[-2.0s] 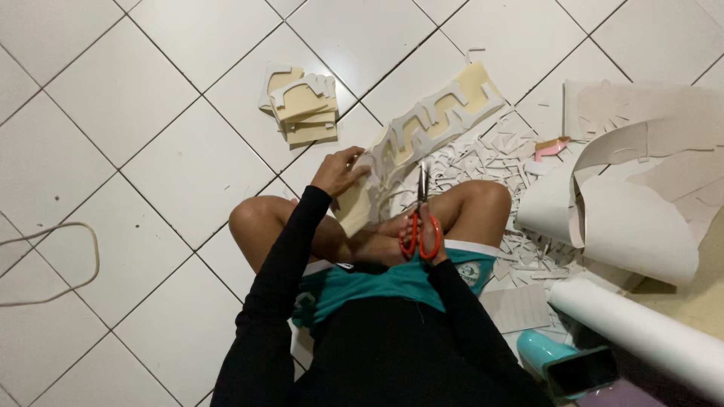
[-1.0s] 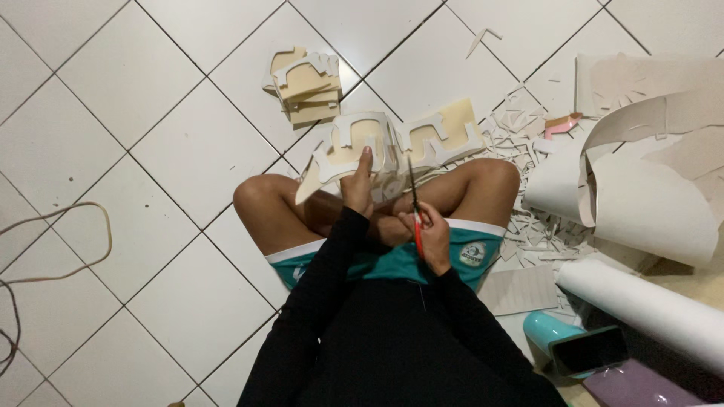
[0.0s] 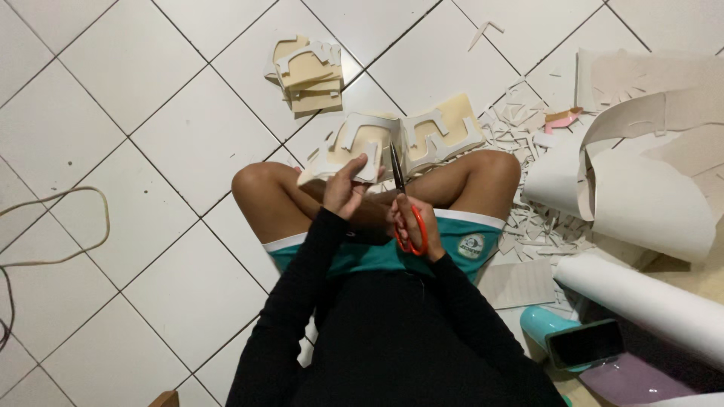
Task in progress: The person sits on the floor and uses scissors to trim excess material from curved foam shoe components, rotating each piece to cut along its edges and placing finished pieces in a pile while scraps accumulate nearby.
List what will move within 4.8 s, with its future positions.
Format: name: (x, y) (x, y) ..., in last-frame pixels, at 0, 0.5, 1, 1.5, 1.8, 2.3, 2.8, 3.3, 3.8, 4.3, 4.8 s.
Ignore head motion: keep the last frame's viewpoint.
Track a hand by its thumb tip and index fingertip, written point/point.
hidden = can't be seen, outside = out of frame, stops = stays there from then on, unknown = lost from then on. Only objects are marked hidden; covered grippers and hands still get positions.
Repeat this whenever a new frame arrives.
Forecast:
orange-handled scissors: (403, 201) (397, 198) (402, 198) (399, 198) (392, 191) (382, 207) (344, 223) (353, 226) (359, 225) (365, 215) (364, 213)
long cream foam strip with white shapes: (394, 141) (381, 138) (394, 131) (381, 130) (387, 136) (375, 146) (363, 164) (366, 168) (372, 166) stops
left hand: (361, 157)/(367, 154) (351, 168)/(350, 154) (351, 168)/(357, 143) (346, 156)/(349, 132) (358, 173)/(355, 151) (325, 151)/(327, 149) (303, 192)/(302, 183) (319, 202)/(316, 195) (325, 202)/(326, 194) (318, 211)/(315, 191) (301, 190)/(300, 178)
right hand: (403, 196)/(392, 212) (390, 197)/(386, 209) (403, 202)/(395, 207) (399, 199)/(396, 210) (385, 192)/(379, 204) (377, 211)/(380, 221) (335, 227)/(335, 236) (339, 225)/(349, 243) (352, 226)/(358, 241) (358, 224)/(358, 226) (357, 221)/(364, 220)

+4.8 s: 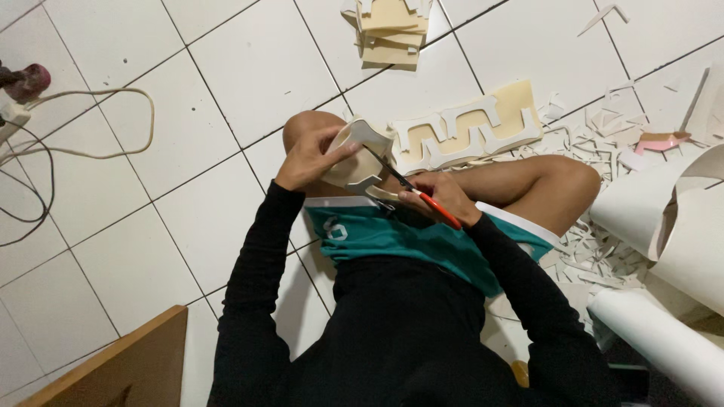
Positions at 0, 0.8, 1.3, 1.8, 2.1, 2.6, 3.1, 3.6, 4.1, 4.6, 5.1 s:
orange-handled scissors: (412, 189) (408, 192) (407, 196) (408, 194) (416, 193) (441, 186) (493, 201) (510, 190) (517, 175) (491, 146) (462, 164)
long cream foam strip with white shapes: (439, 133) (450, 129) (447, 134) (449, 137) (444, 136) (479, 128) (522, 103) stops
curved white foam shoe piece: hidden hidden hidden hidden hidden (480, 140) (480, 140) (480, 140) (478, 109) (429, 120) (404, 80)
left hand: (353, 146)/(353, 132) (368, 137)/(367, 128) (370, 143)/(370, 136) (376, 150)/(375, 140) (372, 144)/(372, 131) (415, 140)/(406, 120) (435, 158)/(429, 140) (452, 123)/(457, 102) (457, 128)/(450, 121) (449, 142)/(452, 130) (423, 89)/(423, 82)
right hand: (403, 196)/(408, 197) (405, 194)/(397, 201) (402, 197)/(404, 215) (403, 194)/(401, 210) (414, 197)/(406, 207) (437, 187)/(427, 197) (505, 193)/(480, 201) (507, 179)/(491, 187) (503, 161)/(503, 165) (460, 144)/(474, 139) (454, 164)/(445, 156)

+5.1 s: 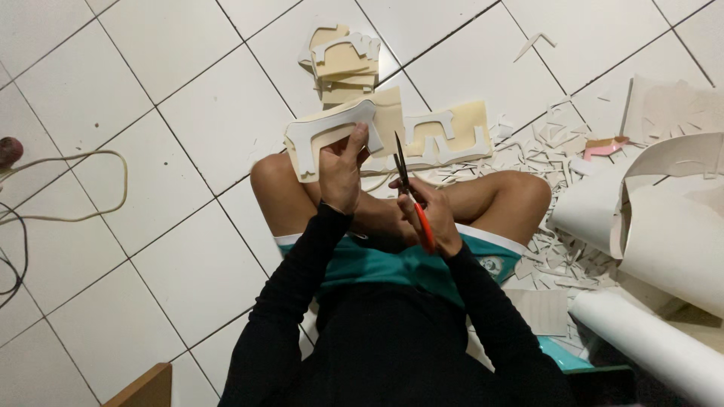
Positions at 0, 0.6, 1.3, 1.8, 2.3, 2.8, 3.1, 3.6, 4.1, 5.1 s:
orange-handled scissors: (409, 194) (415, 191) (417, 191) (417, 203) (415, 204) (420, 206) (420, 204) (423, 203) (442, 196) (429, 214)
curved white foam shoe piece: (337, 124) (351, 139) (352, 136) (362, 123) (362, 130) (379, 155) (391, 181) (377, 187) (375, 147) (352, 59)
left hand: (361, 129)/(361, 122) (375, 144)/(375, 138) (379, 155)/(376, 125) (377, 162)/(376, 128) (373, 152)/(373, 143) (382, 161)/(383, 144) (378, 154)/(378, 132) (382, 167)/(384, 138) (362, 134)/(364, 118) (376, 131)/(359, 139)
right hand: (399, 196)/(394, 188) (409, 192)/(398, 194) (419, 195)/(402, 199) (418, 209)/(397, 197) (413, 209)/(398, 212) (413, 208)/(412, 226) (412, 205)/(404, 211) (421, 213)/(405, 209) (441, 199)/(428, 210) (428, 209)/(416, 221)

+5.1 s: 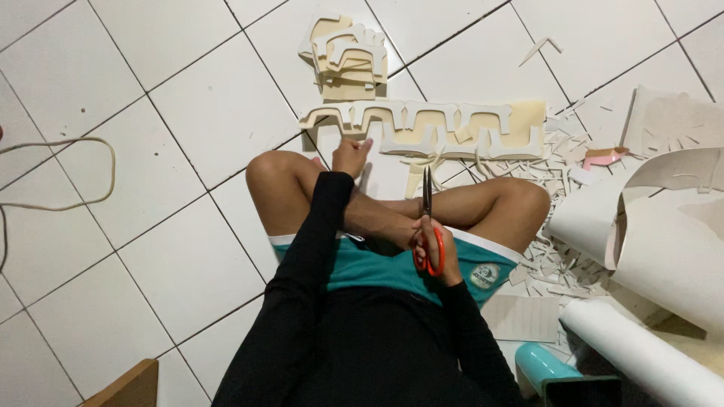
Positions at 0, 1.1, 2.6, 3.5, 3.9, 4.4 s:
orange-handled scissors: (428, 222) (395, 221) (403, 202) (410, 224) stops
long cream foam strip with white shapes: (428, 128) (434, 133) (451, 140) stops
curved white foam shoe piece: hidden hidden (344, 158) (343, 147) (349, 146) (368, 174)
left hand: (376, 133)/(359, 140) (352, 131)/(357, 130) (365, 165)/(363, 161) (372, 192)/(367, 139) (372, 189)/(370, 150) (382, 194)/(382, 186)
right hand: (427, 217)/(414, 227) (390, 220)/(384, 231) (398, 197)/(395, 214) (409, 233)/(396, 224) (403, 234)/(404, 243) (405, 232)/(404, 239)

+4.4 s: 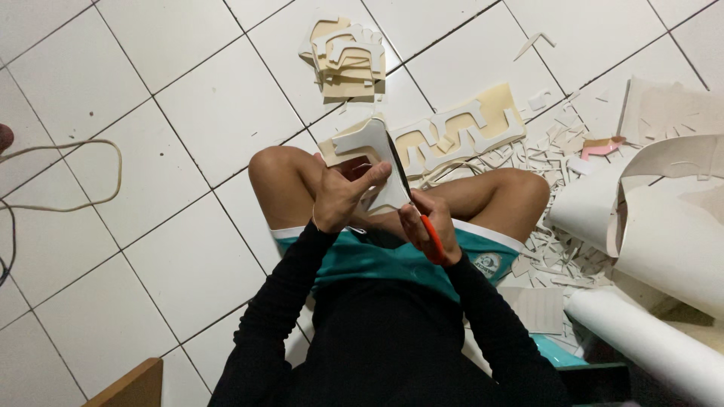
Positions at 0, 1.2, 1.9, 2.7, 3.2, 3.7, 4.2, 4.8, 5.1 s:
orange-handled scissors: (413, 201) (421, 208) (415, 209) (436, 200) (428, 214) (413, 193) (400, 172) (430, 181) (438, 187)
long cream foam strip with white shapes: (455, 131) (455, 131) (455, 131) (455, 131) (455, 131) (455, 131) (425, 125) (438, 125) (449, 124)
curved white foam shoe piece: (369, 154) (363, 181) (360, 173) (364, 168) (345, 56) stops
left hand: (382, 170)/(382, 165) (377, 178)/(380, 145) (369, 165)/(360, 152) (356, 182)/(356, 164) (338, 71)/(328, 79) (374, 175)/(362, 167) (373, 134)/(373, 135) (415, 132)/(416, 149) (427, 119)/(426, 128)
right hand: (406, 206)/(405, 217) (418, 220)/(414, 222) (397, 224)/(416, 203) (415, 213)/(434, 200) (420, 216)/(419, 224) (403, 189)/(402, 200) (398, 157)/(388, 170) (447, 166)/(418, 173) (451, 170)/(422, 179)

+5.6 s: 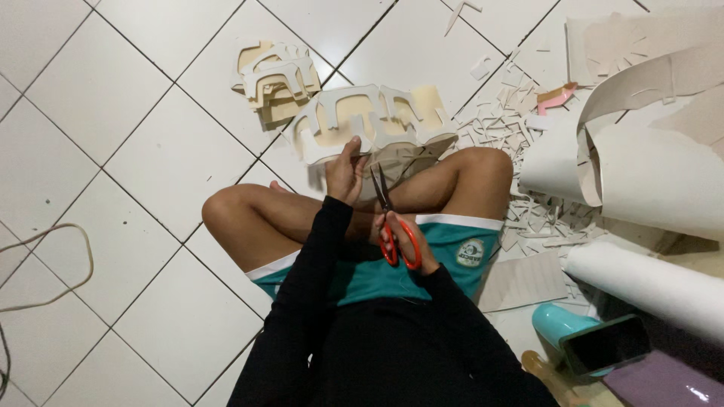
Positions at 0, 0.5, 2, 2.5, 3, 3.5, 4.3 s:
orange-handled scissors: (389, 217) (383, 193) (390, 198) (363, 205) (360, 214) (375, 186) (361, 211)
long cream foam strip with white shapes: (373, 124) (368, 144) (374, 135) (350, 157) (342, 164) (353, 144) (342, 155)
left hand: (355, 135)/(355, 133) (356, 162)/(355, 157) (325, 177)/(333, 164) (319, 180)/(320, 162) (303, 166)/(309, 151) (301, 163)/(298, 166) (317, 177)/(310, 161)
right hand: (391, 210)/(378, 224) (380, 192)/(371, 201) (387, 204)/(396, 214) (365, 209)/(357, 218) (352, 219)/(360, 225) (374, 179)/(362, 193) (352, 215)/(357, 227)

